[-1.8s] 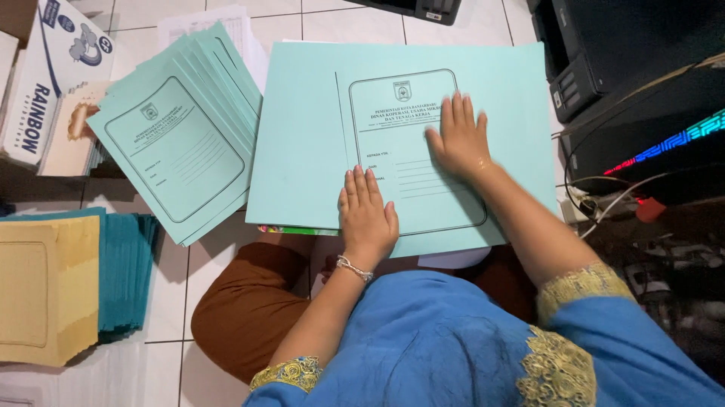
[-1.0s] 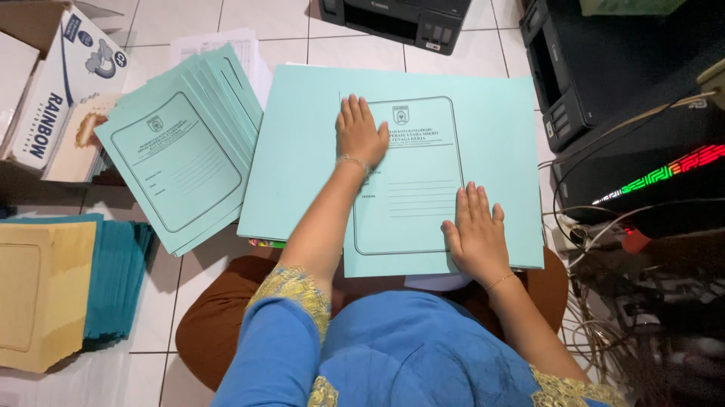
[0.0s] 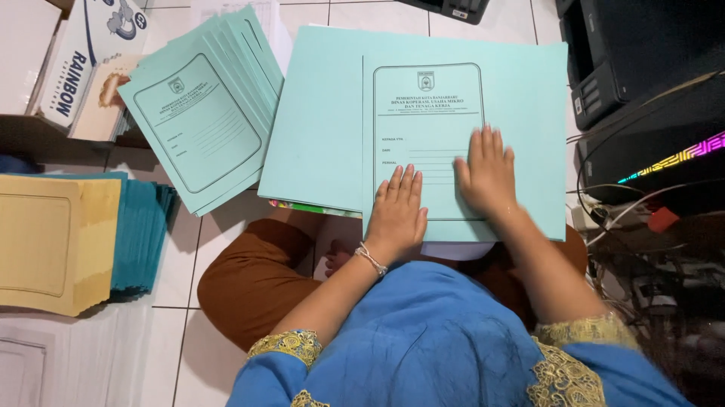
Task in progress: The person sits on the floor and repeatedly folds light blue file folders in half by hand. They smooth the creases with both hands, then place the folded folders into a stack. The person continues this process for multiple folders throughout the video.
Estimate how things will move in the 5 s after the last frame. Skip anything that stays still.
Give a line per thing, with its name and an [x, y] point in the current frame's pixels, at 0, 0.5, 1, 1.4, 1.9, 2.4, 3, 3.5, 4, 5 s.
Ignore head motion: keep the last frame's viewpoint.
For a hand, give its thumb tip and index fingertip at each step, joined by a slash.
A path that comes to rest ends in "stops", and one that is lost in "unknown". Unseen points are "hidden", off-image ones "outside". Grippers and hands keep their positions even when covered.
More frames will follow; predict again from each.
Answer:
light blue printed folder: [428, 145] [431, 147] [431, 146] [434, 146] [434, 145] [388, 151] [178, 123] [203, 130] hidden hidden
stack of light blue folders: [197, 121] [197, 121] [197, 121] [197, 121] [197, 121] [197, 121] [197, 121] [212, 122] [198, 120] [242, 55]
left hand: [425, 210]/[420, 174] [425, 210]/[418, 173] [414, 88]/[392, 64] [411, 207]/[396, 174] [389, 210]/[372, 179] [346, 190]/[315, 161] [175, 185]/[152, 172] [192, 177]/[189, 185] [183, 174]/[173, 176] [190, 129]/[158, 104]
right hand: [457, 157]/[474, 133] [456, 136]/[472, 111] [466, 196]/[484, 170] [449, 200]/[465, 173] [475, 192]/[494, 165] [453, 191]/[453, 146] [254, 132]/[233, 107] [258, 139]/[276, 101] [229, 124]/[245, 98] [364, 109]/[358, 48]

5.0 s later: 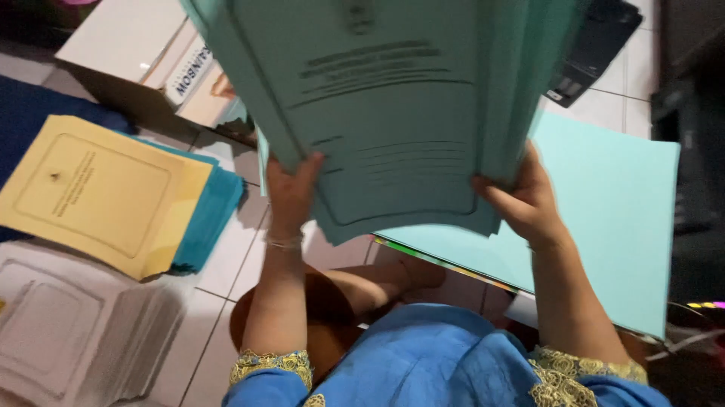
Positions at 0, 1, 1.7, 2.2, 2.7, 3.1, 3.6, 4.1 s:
stack of light blue folders: [391, 107] [608, 194] [601, 222] [598, 196] [544, 138] [215, 153] [63, 192] [100, 198]
left hand: [322, 157]/[303, 129] [495, 210]/[485, 179] [473, 223]/[470, 228] [472, 223]/[466, 229] [426, 235]/[427, 218] [217, 251]/[201, 233] [96, 259]/[71, 267] [127, 265]/[113, 265]
right hand: [489, 184]/[505, 132] [621, 257]/[641, 228] [611, 270]/[628, 243] [609, 264]/[640, 236] [554, 258]/[577, 232] [325, 184]/[309, 151] [150, 168]/[139, 154] [178, 175]/[183, 162]

